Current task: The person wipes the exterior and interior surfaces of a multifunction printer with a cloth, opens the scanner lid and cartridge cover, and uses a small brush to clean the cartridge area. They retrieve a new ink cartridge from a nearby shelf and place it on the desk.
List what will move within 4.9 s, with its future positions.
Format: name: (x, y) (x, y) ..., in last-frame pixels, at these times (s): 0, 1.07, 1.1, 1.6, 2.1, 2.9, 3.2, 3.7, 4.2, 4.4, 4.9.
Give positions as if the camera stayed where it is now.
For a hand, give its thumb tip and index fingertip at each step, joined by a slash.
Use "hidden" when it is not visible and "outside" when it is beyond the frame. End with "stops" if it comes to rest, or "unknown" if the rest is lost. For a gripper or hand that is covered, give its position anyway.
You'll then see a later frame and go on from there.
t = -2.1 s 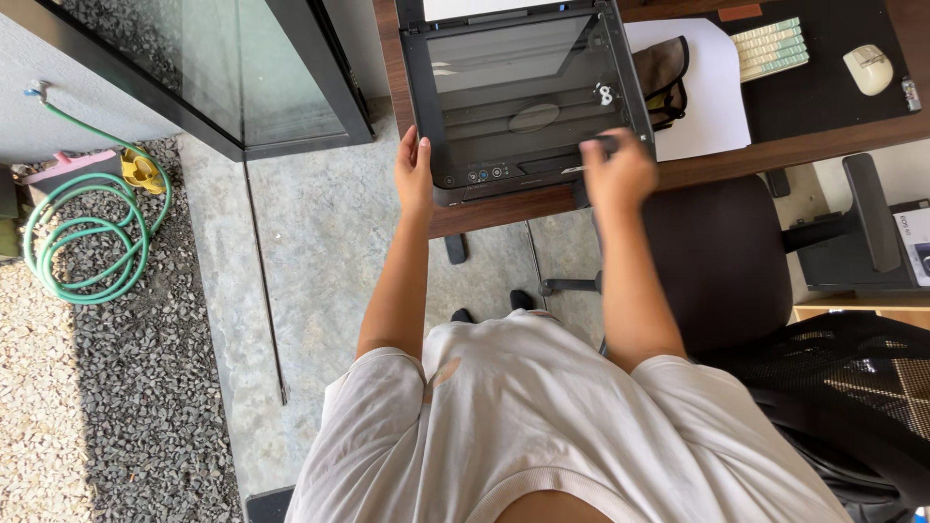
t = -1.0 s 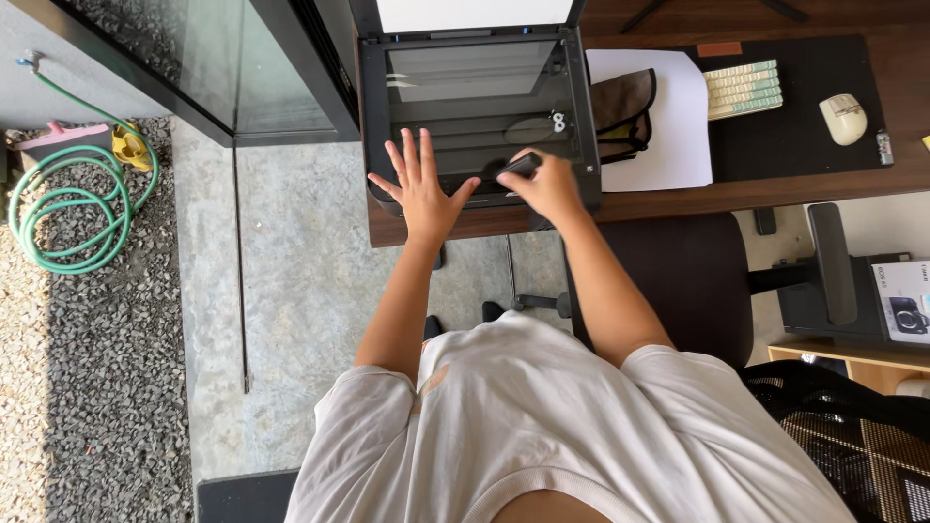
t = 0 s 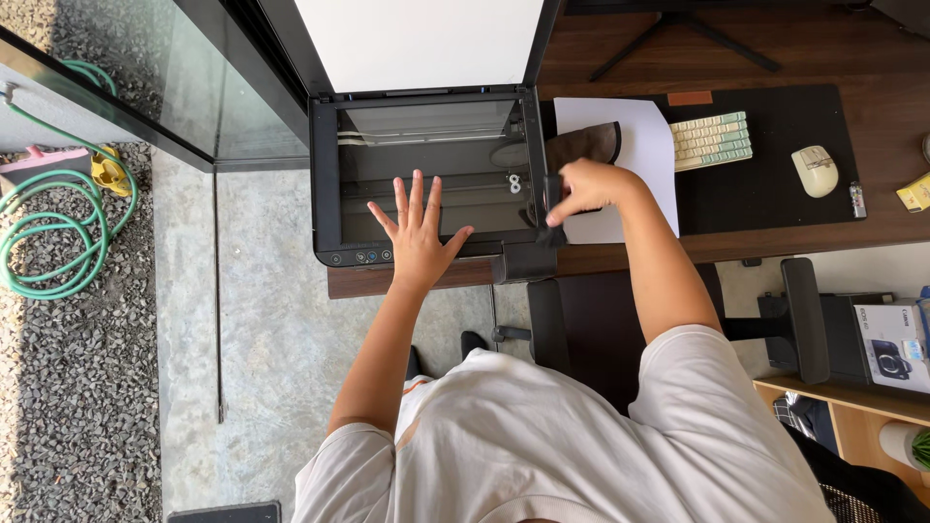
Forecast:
small black brush: (554, 208) (551, 125) (587, 132) (571, 152) (569, 143) (531, 174) (529, 170) (529, 170) (529, 170) (529, 170) (595, 126)
left hand: (472, 230)/(435, 180) (400, 207)/(366, 164) (401, 206)/(370, 164) (536, 123)/(544, 109) (531, 117)/(548, 112) (507, 115)/(522, 110) (511, 120)/(523, 108) (511, 121)/(524, 111) (512, 124)/(526, 112) (514, 121)/(526, 112) (395, 115)/(373, 101)
right hand: (555, 221)/(556, 205) (537, 127)/(556, 130) (577, 123)/(597, 128) (572, 137)/(568, 111) (559, 141)/(547, 115) (532, 174)/(543, 153) (544, 107)/(555, 115) (550, 111)/(556, 114) (574, 101)/(575, 105) (617, 115)/(641, 92) (584, 116)/(594, 104)

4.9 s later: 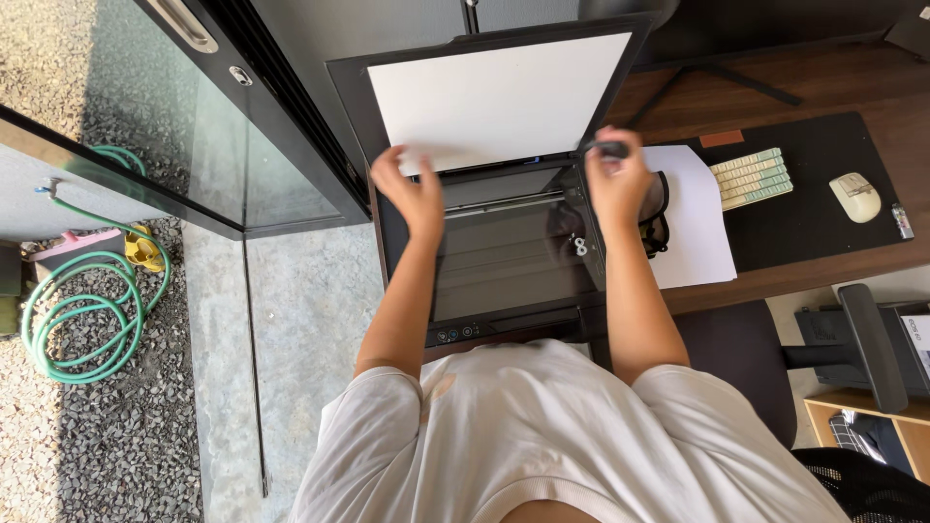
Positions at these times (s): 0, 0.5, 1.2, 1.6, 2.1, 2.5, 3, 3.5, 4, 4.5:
small black brush: (604, 151) (512, 169) (611, 177) (637, 207) (604, 248) (604, 248) hidden hidden hidden hidden
gray-brown and yellow cleaning cloth: (655, 212) (655, 212) (655, 212) (655, 212) (637, 193) (652, 159) (456, 274) (429, 200) (489, 204) (507, 193)
left hand: (421, 159)/(402, 148) (383, 176)/(381, 166) (388, 177)/(380, 159) (486, 179)/(480, 148) (590, 226)/(600, 192) (487, 238)/(481, 209) (393, 262)/(386, 242) (399, 265)/(394, 244) stops
right hand: (592, 144)/(601, 132) (503, 173)/(510, 163) (602, 176)/(618, 170) (649, 219)/(657, 213) (617, 215)/(656, 209) (644, 178)/(659, 174) (480, 293)/(479, 241) (451, 195)/(468, 172) (514, 200)/(530, 182) (530, 195)/(535, 183)

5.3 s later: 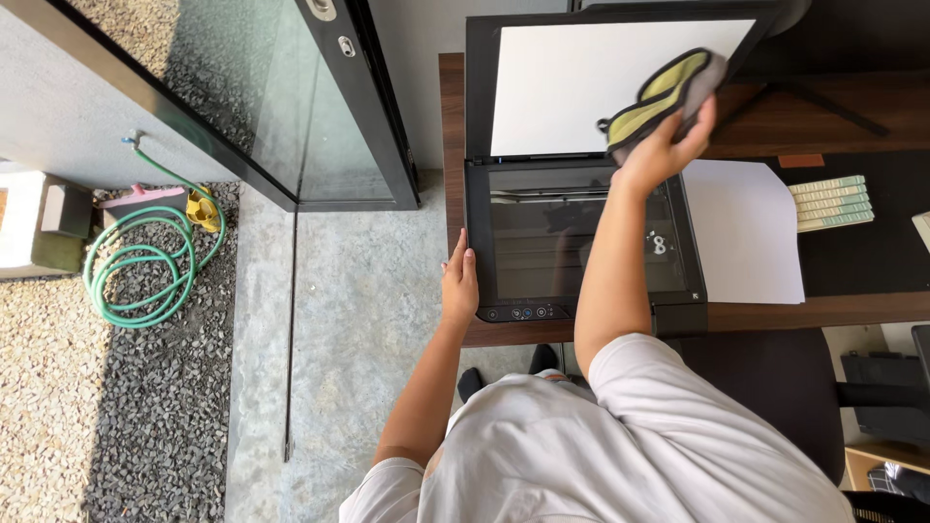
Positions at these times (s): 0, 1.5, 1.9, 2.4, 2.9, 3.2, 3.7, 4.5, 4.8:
gray-brown and yellow cleaning cloth: (661, 105) (656, 177) (670, 242) (589, 224) (697, 155) (704, 165) (690, 192) (679, 219) (514, 190)
left hand: (468, 250)/(463, 230) (458, 245)/(455, 226) (459, 242)/(456, 223) (462, 234)/(457, 214) (455, 234)/(450, 214) (458, 233)/(455, 215) (465, 233)/(461, 212) (462, 239)/(459, 220) (431, 241)/(468, 225)
right hand: (678, 113)/(705, 95) (651, 168)/(659, 152) (652, 239)/(664, 222) (580, 241)/(582, 217) (677, 151)/(668, 141) (685, 160)/(682, 165) (689, 201)/(678, 187) (658, 214)/(663, 186) (499, 204)/(492, 180)

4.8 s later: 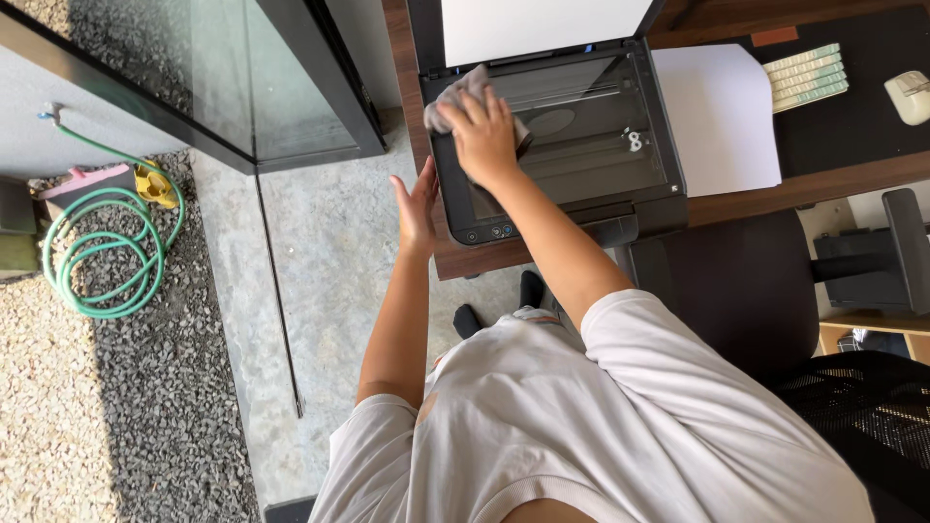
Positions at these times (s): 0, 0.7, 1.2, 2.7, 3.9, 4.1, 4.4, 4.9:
small black brush: hidden hidden hidden (604, 68) (431, 83) (418, 82) (450, 165) (407, 168)
gray-brown and yellow cleaning cloth: (471, 110) (450, 128) (640, 171) (684, 128) stops
left hand: (393, 177)/(431, 157) (376, 181)/(427, 164) (403, 151)/(410, 135) (424, 189)/(415, 173) (404, 179)/(419, 167) stops
right hand: (458, 128)/(447, 102) (441, 147)/(428, 137) (629, 185)/(616, 177) (622, 70)/(626, 56) (442, 67)/(437, 62) (422, 84)/(418, 74) (458, 144)/(451, 142) (401, 178)/(401, 164)

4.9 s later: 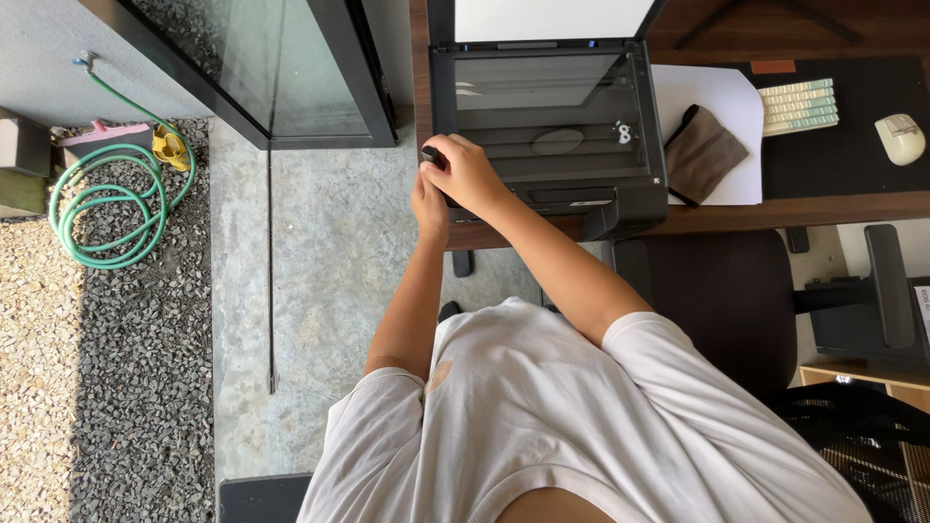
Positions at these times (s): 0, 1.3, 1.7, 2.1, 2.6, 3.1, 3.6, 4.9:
small black brush: (432, 157) (563, 171) (583, 175) (549, 143) (509, 150) (502, 142) (479, 130) (630, 62)
left hand: (423, 166)/(436, 157) (441, 168)/(425, 152) (472, 170)/(458, 150) (479, 165)/(468, 143) (482, 169)/(470, 148) (474, 167)/(460, 144) (445, 137)/(435, 122) (436, 140)/(419, 133)
right hand: (425, 166)/(426, 152) (573, 157)/(572, 157) (567, 170)/(571, 167) (536, 140)/(540, 136) (512, 140)/(516, 137) (505, 121)/(512, 110) (478, 117)/(482, 115) (633, 55)/(635, 54)

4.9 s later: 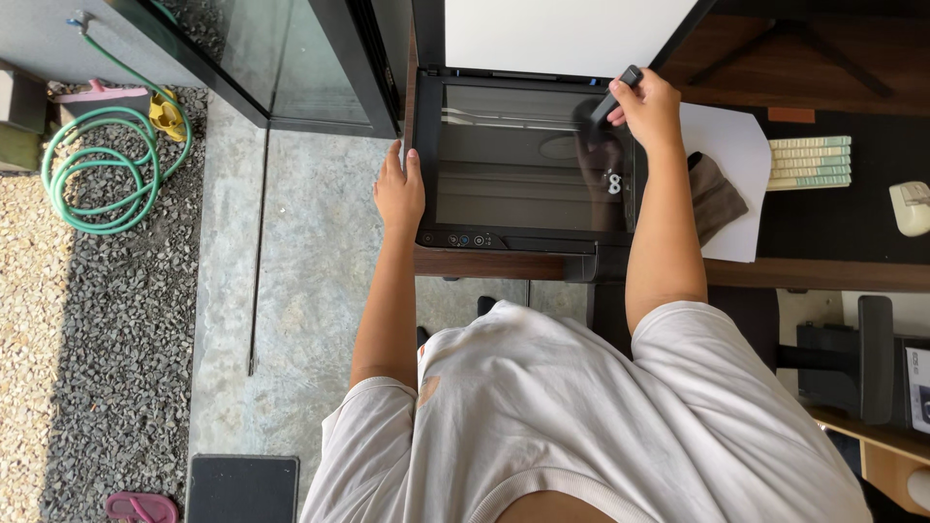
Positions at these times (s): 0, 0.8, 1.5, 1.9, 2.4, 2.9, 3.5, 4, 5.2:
small black brush: (616, 94) (455, 169) (657, 173) (667, 69) (653, 74) (661, 84) (559, 197) (530, 208) (635, 219)
left hand: (411, 154)/(397, 143) (423, 133)/(414, 122) (482, 135)/(464, 97) (567, 146)/(566, 105) (564, 122)/(558, 84) (556, 116)/(548, 80) (522, 145)/(518, 111) (499, 173)/(492, 141) (496, 219)/(472, 163)
right hand: (619, 88)/(622, 87) (456, 167)/(460, 157) (656, 166)/(662, 165) (658, 70)/(670, 53) (641, 77)/(647, 62) (649, 89)/(658, 80) (571, 189)/(579, 180) (541, 207)/(549, 200) (617, 209)/(627, 203)

